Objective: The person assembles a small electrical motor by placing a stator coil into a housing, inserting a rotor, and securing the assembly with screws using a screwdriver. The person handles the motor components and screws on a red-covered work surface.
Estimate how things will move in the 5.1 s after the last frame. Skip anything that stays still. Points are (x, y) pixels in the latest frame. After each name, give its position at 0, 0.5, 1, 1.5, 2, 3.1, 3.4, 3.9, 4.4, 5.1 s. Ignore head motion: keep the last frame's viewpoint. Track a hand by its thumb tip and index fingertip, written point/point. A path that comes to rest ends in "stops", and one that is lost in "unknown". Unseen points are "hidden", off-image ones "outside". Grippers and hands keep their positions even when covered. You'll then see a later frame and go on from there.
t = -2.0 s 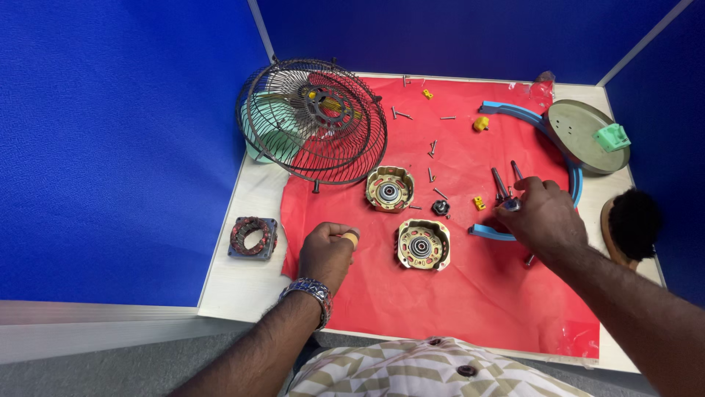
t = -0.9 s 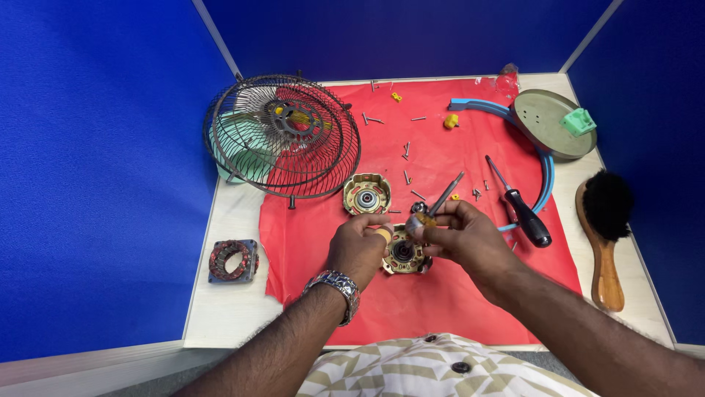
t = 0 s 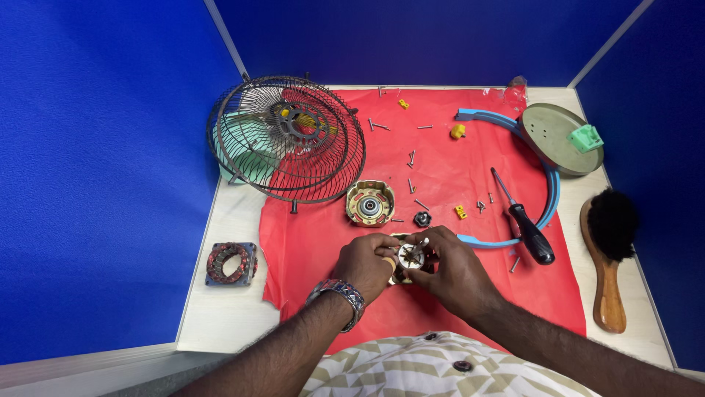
rotor with steel shaft: (411, 256) (427, 244) (470, 182) (497, 186) (478, 200) (452, 215) (446, 212) (437, 203) (415, 181) (415, 262)
brass-colored rear motor housing: (403, 262) (405, 251) (426, 196) (441, 218) (435, 226) (425, 231) (416, 229) (419, 219) (399, 201) (411, 266)
left hand: (389, 261)/(395, 248) (391, 241)/(391, 238) (385, 181)/(421, 178) (390, 190)/(431, 187) (386, 199)/(423, 194) (396, 221)/(402, 181) (373, 204)/(405, 195) (360, 192)/(407, 182) (341, 179)/(384, 170) (381, 265)/(396, 253)
right hand: (409, 276)/(411, 244) (426, 254)/(430, 237) (470, 199)/(463, 179) (504, 196)/(494, 191) (484, 205)/(473, 203) (458, 227)/(451, 212) (451, 245)/(437, 221) (503, 204)/(472, 181) (494, 207)/(470, 217) (435, 254)/(432, 249)

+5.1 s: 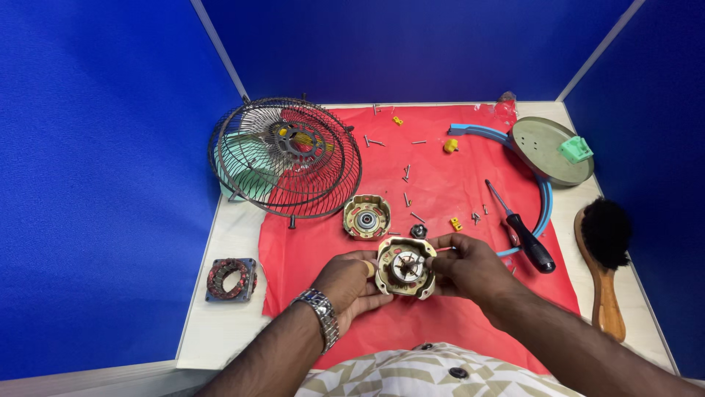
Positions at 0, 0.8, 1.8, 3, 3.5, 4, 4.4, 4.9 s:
square stator with copper coil: (230, 280) (230, 280) (212, 285) (372, 245) (427, 235) (452, 191) (457, 191) (424, 222)
left hand: (377, 269)/(391, 257) (375, 269)/(379, 269) (225, 284)/(213, 273) (366, 237)/(370, 235) (403, 234)/(399, 231) (413, 223)/(406, 187) (399, 225)/(404, 185) (400, 218)/(399, 219)
right hand: (429, 257)/(427, 253) (439, 254)/(436, 242) (269, 289)/(269, 270) (429, 232)/(417, 230) (461, 231)/(449, 228) (476, 226)/(485, 186) (477, 231)/(489, 185) (457, 220)/(448, 214)

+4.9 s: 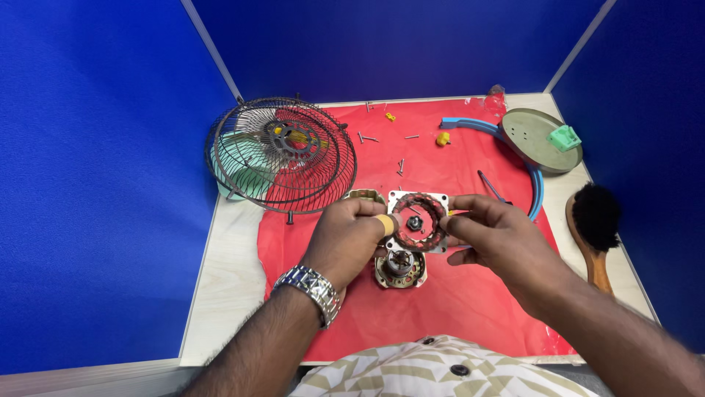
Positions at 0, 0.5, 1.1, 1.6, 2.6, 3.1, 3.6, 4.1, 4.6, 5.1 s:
brass-colored rear motor housing: (400, 270) (400, 270) (400, 270) (400, 270) (400, 270) (400, 270) (400, 270) (400, 270) (400, 270) (403, 287)
square stator with copper coil: (418, 222) (414, 229) (405, 205) (415, 194) (407, 257) (406, 263) stops
left hand: (395, 218)/(394, 219) (379, 224)/(387, 226) (366, 181)/(390, 199) (375, 192)/(394, 180) (384, 253)/(383, 237) (386, 260)/(381, 245) (384, 265)/(382, 252) (384, 263)/(380, 257) (385, 262)/(383, 255) (386, 264)/(390, 261)
right hand: (451, 218)/(443, 212) (445, 219)/(431, 222) (441, 236)/(434, 193) (476, 189)/(452, 179) (434, 249)/(423, 251) (432, 258)/(424, 259) (428, 264)/(421, 266) stops

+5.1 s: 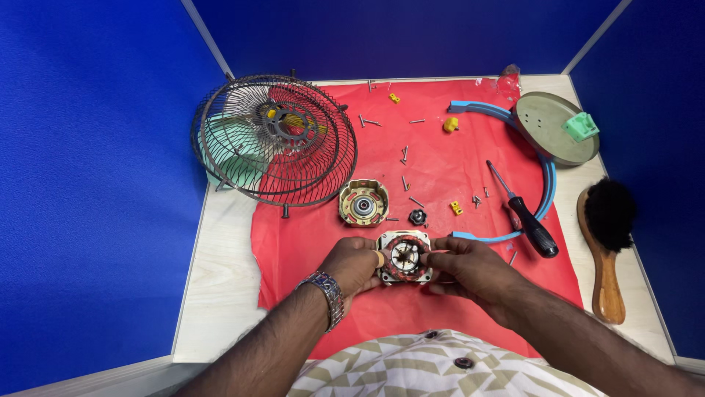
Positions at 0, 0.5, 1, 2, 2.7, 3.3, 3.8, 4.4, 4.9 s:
rotor with steel shaft: (405, 257) (428, 218) (429, 225) (414, 251) stops
brass-colored rear motor housing: (403, 280) (389, 213) (386, 224) (408, 281) (407, 272) (385, 257) stops
square stator with copper coil: (404, 257) (433, 251) (433, 260) (411, 275) (404, 248) (411, 259) stops
brass-colored front motor housing: (363, 203) (363, 203) (363, 203) (363, 203) (363, 203) (363, 203) (361, 207) (409, 161) (416, 153)
left hand: (386, 254)/(390, 250) (399, 208)/(397, 204) (395, 205)/(394, 203) (394, 237)/(394, 238) (392, 244)/(387, 242) (341, 215)/(333, 214) (350, 211)/(350, 213) (388, 178)/(378, 177) (392, 178)/(385, 174)
right hand: (427, 256)/(421, 255) (473, 207)/(453, 201) (477, 204)/(461, 198) (440, 242)/(432, 242) (430, 247)/(426, 248) (431, 205)/(421, 204) (391, 206)/(387, 219) (447, 136)/(427, 144) (477, 135)/(415, 165)

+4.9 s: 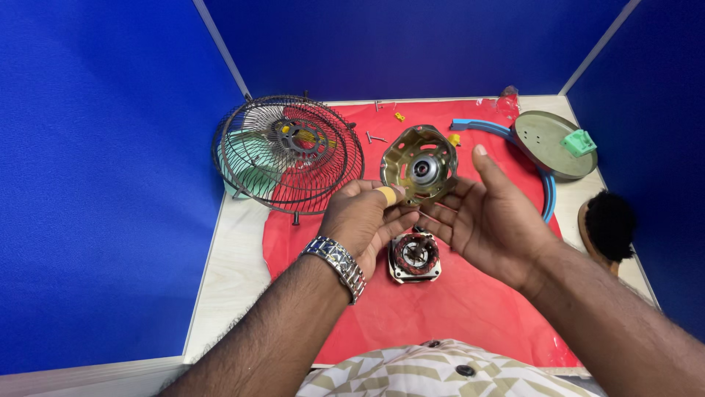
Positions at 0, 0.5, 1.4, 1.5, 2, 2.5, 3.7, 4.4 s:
brass-colored front motor housing: (420, 165) (450, 176) (426, 217) (426, 219) (426, 234) (426, 244) (421, 251) (419, 250)
left hand: (397, 189)/(391, 185) (417, 198)/(428, 201) (402, 215)/(396, 209) (403, 216)/(396, 210) (403, 231)/(397, 225) (402, 240)/(399, 236) (398, 248)/(398, 242) (398, 248)/(396, 241)
right hand: (479, 148)/(419, 177) (462, 184)/(443, 167) (463, 207)/(455, 200) (463, 209)/(452, 207) (458, 224)/(447, 224) (456, 232)/(444, 234) (450, 242)/(442, 240) (447, 245)/(440, 243)

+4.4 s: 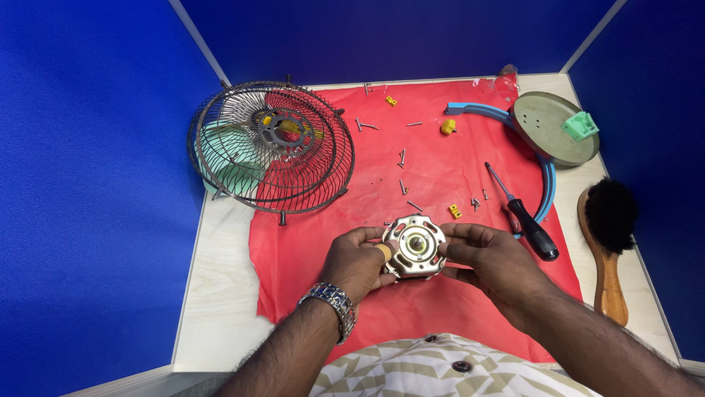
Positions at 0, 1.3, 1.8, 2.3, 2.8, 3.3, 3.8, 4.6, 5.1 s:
rotor with steel shaft: (418, 243) (418, 243) (418, 243) (418, 243) (419, 243) (418, 243) (442, 259) (459, 245) (459, 251)
brass-colored rear motor housing: hidden hidden hidden hidden hidden hidden (433, 201) (447, 139) (448, 136)
square stator with copper coil: hidden hidden hidden hidden hidden hidden (436, 214) (467, 189) (460, 190)
brass-colored front motor housing: (415, 245) (413, 247) (413, 249) (414, 251) (413, 248) (414, 247) (435, 242) (452, 197) (452, 195)
left hand: (394, 244)/(392, 236) (395, 245)/(391, 238) (393, 246)/(390, 239) (395, 252)/(392, 240) (395, 248)/(383, 237) (395, 245)/(395, 246) (406, 242)/(402, 212) (450, 234)/(434, 122) (455, 240)/(438, 120)
right hand: (443, 240)/(436, 237) (441, 245)/(433, 240) (441, 246)/(434, 242) (439, 249)/(432, 247) (440, 246)/(433, 246) (444, 250)/(438, 235) (455, 251)/(438, 219) (487, 226)/(477, 119) (481, 220)/(470, 120)

